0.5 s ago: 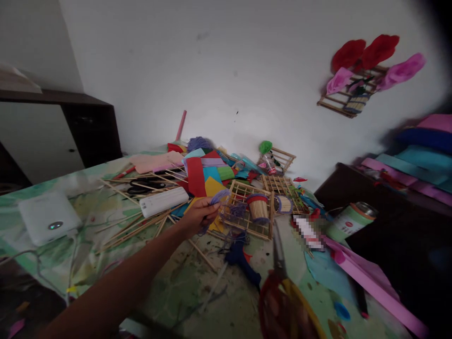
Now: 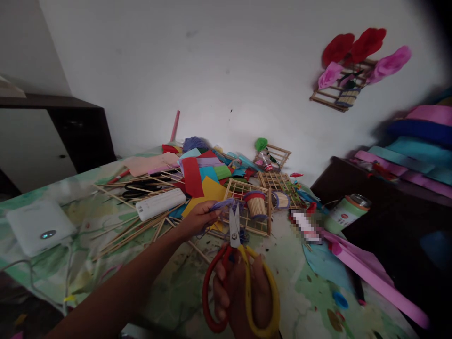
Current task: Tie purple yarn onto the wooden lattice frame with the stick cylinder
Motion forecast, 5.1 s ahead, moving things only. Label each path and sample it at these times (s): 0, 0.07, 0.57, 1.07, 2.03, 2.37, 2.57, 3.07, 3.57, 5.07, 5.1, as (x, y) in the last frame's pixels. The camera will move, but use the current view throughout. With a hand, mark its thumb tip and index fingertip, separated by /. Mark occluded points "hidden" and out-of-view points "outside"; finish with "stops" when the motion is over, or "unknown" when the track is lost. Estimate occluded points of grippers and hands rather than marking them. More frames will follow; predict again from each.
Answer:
scissors with red and yellow handles: (237, 258) (237, 258) (243, 255) (248, 252) (289, 265) stops
bunch of purple yarn strands: (222, 205) (223, 205) (227, 213) (229, 214) (233, 216) (242, 229) (240, 230) (230, 227) (235, 229) stops
left hand: (222, 212)/(220, 216) (221, 212)/(220, 216) (228, 217)/(223, 223) (227, 217)/(223, 222) (233, 225)/(232, 231) (240, 237)/(237, 242) (239, 233)/(236, 238) (234, 224)/(231, 230) (240, 234)/(233, 236) (236, 230)/(232, 240) (236, 230)/(233, 240)

